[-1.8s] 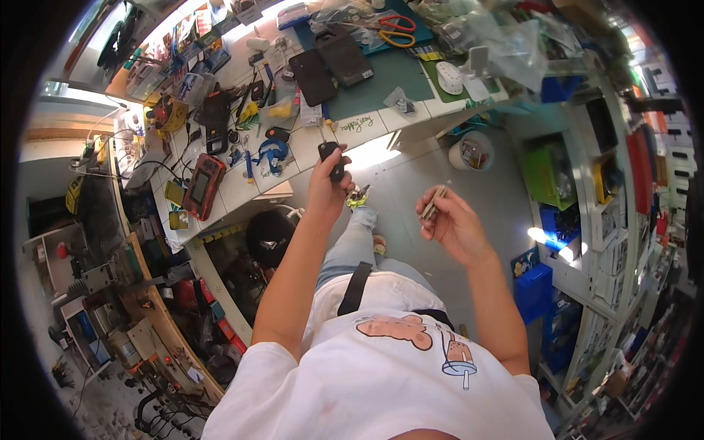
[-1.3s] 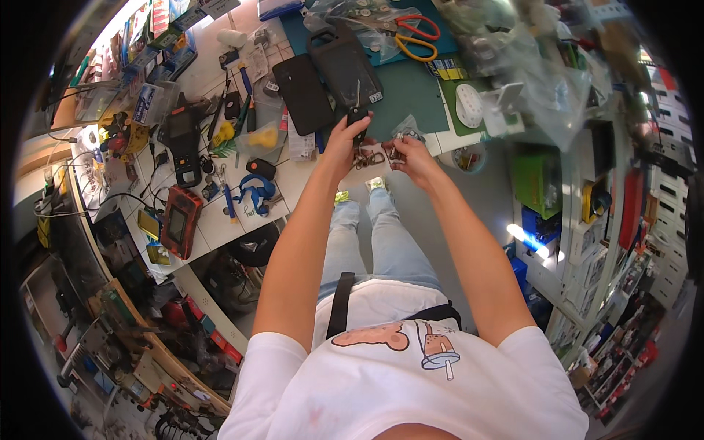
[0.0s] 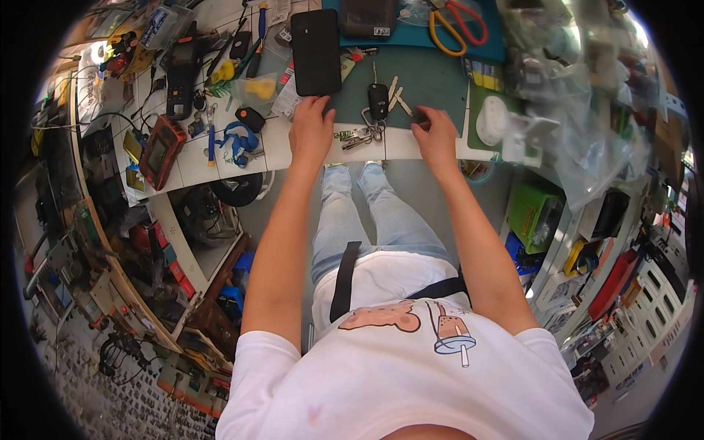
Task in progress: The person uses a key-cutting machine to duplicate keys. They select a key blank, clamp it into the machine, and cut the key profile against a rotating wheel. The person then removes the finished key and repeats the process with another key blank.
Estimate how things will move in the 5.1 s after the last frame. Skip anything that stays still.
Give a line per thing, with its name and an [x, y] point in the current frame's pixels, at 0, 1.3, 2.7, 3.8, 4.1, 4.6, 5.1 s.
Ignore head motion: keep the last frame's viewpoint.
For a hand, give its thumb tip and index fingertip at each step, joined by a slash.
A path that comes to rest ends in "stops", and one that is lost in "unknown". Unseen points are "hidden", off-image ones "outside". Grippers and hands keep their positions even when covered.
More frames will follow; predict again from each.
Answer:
keys on a blue lanyard: [236, 143] [236, 143] [236, 143] [236, 143] [216, 117] [107, 327] [147, 353]
left hand: [331, 110]/[326, 98] [265, 125]/[270, 104] [177, 354]/[175, 349] [153, 318]/[155, 312] [150, 300]/[152, 294] [178, 274]/[183, 273] [141, 347]/[150, 345]
right hand: [416, 124]/[419, 107] [311, 141]/[295, 119] [165, 290]/[160, 285] [235, 130]/[244, 122] [226, 111]/[233, 110] [106, 343]/[105, 337] [158, 361]/[152, 342]

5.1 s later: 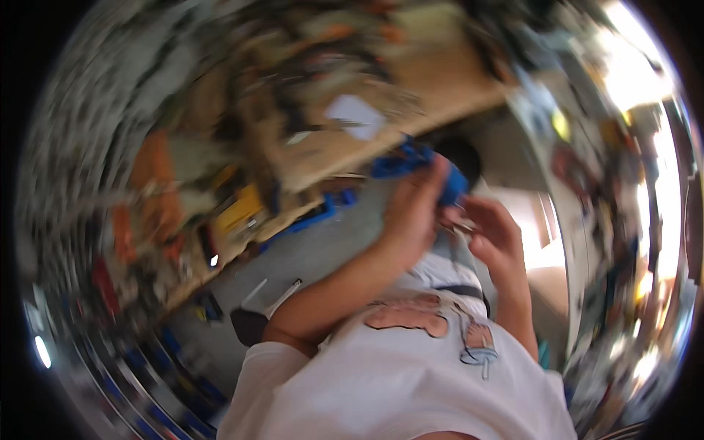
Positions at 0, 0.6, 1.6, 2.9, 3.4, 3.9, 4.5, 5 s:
keys on a blue lanyard: [445, 187] [293, 241] [277, 273] [262, 240] [242, 232] [257, 190] [225, 209] [171, 272]
left hand: [433, 155]/[448, 188] [293, 254]/[290, 252] [254, 265]/[271, 254] [237, 226]/[255, 216] [223, 224]/[230, 199] [256, 192]/[260, 182] [219, 188]/[234, 201] [185, 275]/[189, 267]
right hand: [469, 241]/[466, 200] [307, 230]/[312, 234] [254, 230]/[264, 242] [279, 188]/[278, 193] [270, 201]/[269, 207] [289, 164]/[288, 173] [233, 162]/[232, 161] [172, 269]/[169, 261]

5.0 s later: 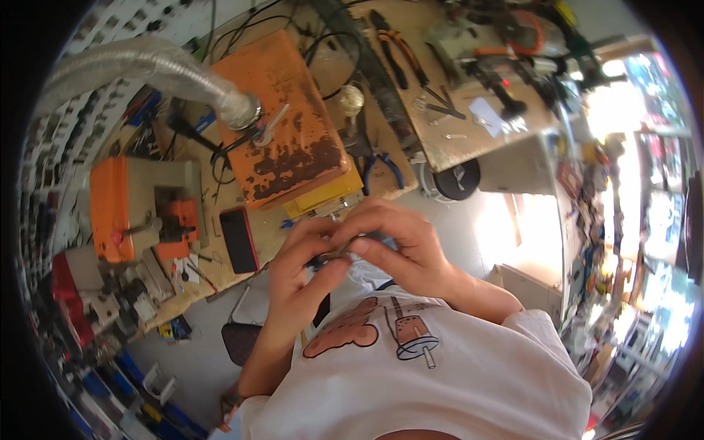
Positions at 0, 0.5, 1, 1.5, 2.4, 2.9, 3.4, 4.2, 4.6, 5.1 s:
keys on a blue lanyard: [330, 256] [307, 267] [457, 185] [503, 170] [410, 322] [405, 340] [422, 326] [440, 298] [400, 291] [364, 290]
steel vernier caliper: hidden hidden [552, 100] [580, 141] [513, 223] [446, 262] [454, 271] [471, 269] [502, 164] [404, 38]
left hand: [340, 262]/[344, 248] [313, 270]/[314, 269] [464, 189]/[459, 193] [514, 164]/[505, 163] [428, 281]/[420, 308] [414, 296]/[414, 329] [424, 298]/[446, 292] [437, 301]/[447, 285] [401, 285]/[397, 281] [363, 273]/[366, 269]
right hand: [355, 246]/[339, 236] [508, 168]/[507, 160] [558, 122]/[553, 127] [587, 148]/[585, 138] [500, 271]/[488, 268] [452, 315]/[459, 287] [466, 313]/[482, 298] [489, 306]/[513, 287] [499, 213]/[500, 202] [419, 69]/[426, 49]

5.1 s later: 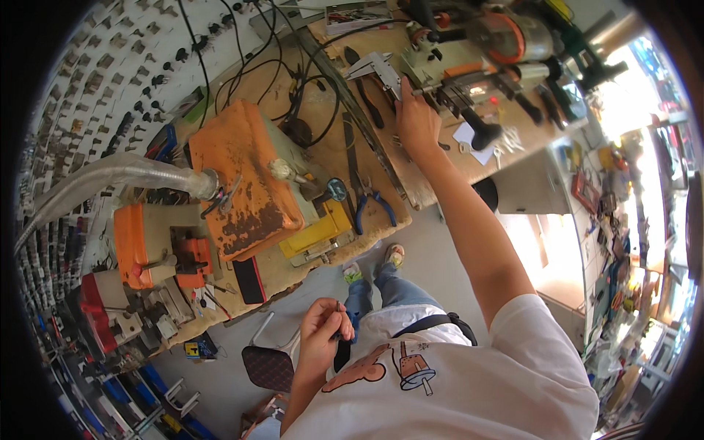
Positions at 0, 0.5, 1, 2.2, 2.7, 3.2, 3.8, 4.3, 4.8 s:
keys on a blue lanyard: [339, 328] [275, 353] [170, 333] [89, 244] [95, 224] [43, 312] hidden [66, 219] [75, 206]
left hand: [338, 312]/[342, 309] [262, 335]/[266, 323] [170, 345]/[163, 326] [88, 236]/[89, 235] [93, 226]/[95, 226] unknown
right hand: [401, 104]/[406, 82] [400, 97]/[397, 83] [188, 337]/[182, 325] [64, 348]/[58, 350] unknown

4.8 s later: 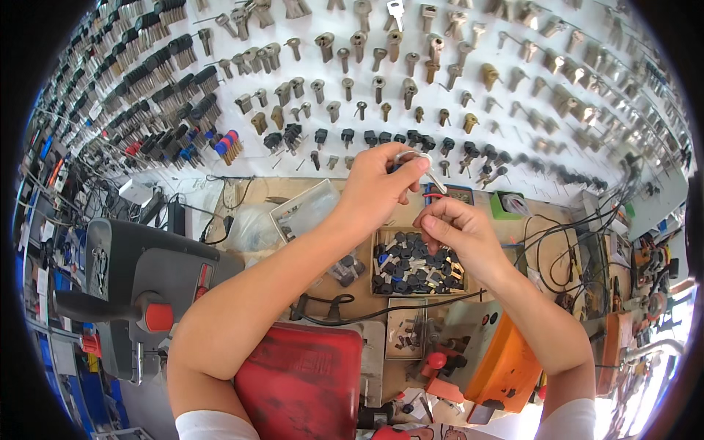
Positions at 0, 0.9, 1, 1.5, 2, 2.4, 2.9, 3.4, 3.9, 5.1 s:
keys on a blue lanyard: [412, 165] [410, 164] [407, 196] [396, 196] [389, 194] [389, 208] [328, 160] [318, 155] [320, 163] [309, 164]
silver key blank: hidden hidden hidden hidden hidden hidden hidden [352, 85] [349, 89] [334, 121]
left hand: [429, 166]/[424, 172] [412, 164]/[406, 169] [413, 194]/[406, 197] [402, 191]/[396, 191] [400, 186]/[398, 185] [400, 199]/[401, 192] [326, 126]/[331, 120] [316, 122]/[320, 120] [319, 131]/[325, 129] [318, 114]/[326, 121]
right hand: [429, 213]/[419, 223] [378, 121]/[376, 124] [390, 147]/[384, 156] [412, 196]/[400, 216] [415, 198]/[403, 221] [408, 204]/[402, 222] [360, 121]/[360, 114] [347, 99]/[363, 100] [341, 98]/[346, 102] [335, 135]/[336, 144]

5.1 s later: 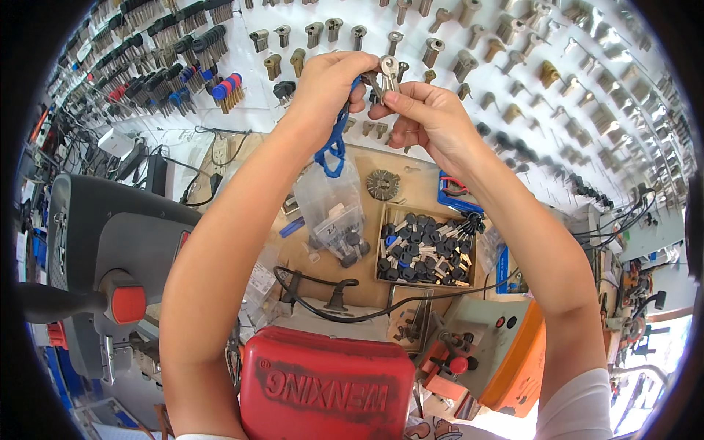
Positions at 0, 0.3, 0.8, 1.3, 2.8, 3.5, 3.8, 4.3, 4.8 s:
silver key blank: [389, 73] [391, 77] [382, 87] [348, 77] [350, 63] [348, 68] [346, 73] [372, 87] [359, 80]
silver key blank: hidden hidden [396, 70] [400, 61] [398, 40] [404, 41] [407, 45] [397, 77] [400, 41]
left hand: [371, 59]/[376, 71] [394, 63]/[392, 75] [383, 56]/[385, 68] [345, 59]/[357, 69] [345, 47]/[360, 55] [339, 50]/[355, 58] [341, 55]/[350, 63] [375, 71]/[378, 84] [352, 63]/[357, 74]
right hand: [389, 89]/[383, 101] [395, 95]/[389, 108] [398, 87]/[377, 99] [408, 67]/[402, 66] [396, 48]/[406, 56] [389, 44]/[395, 53] [390, 47]/[395, 56] [377, 82]/[388, 89] [403, 38]/[394, 43]

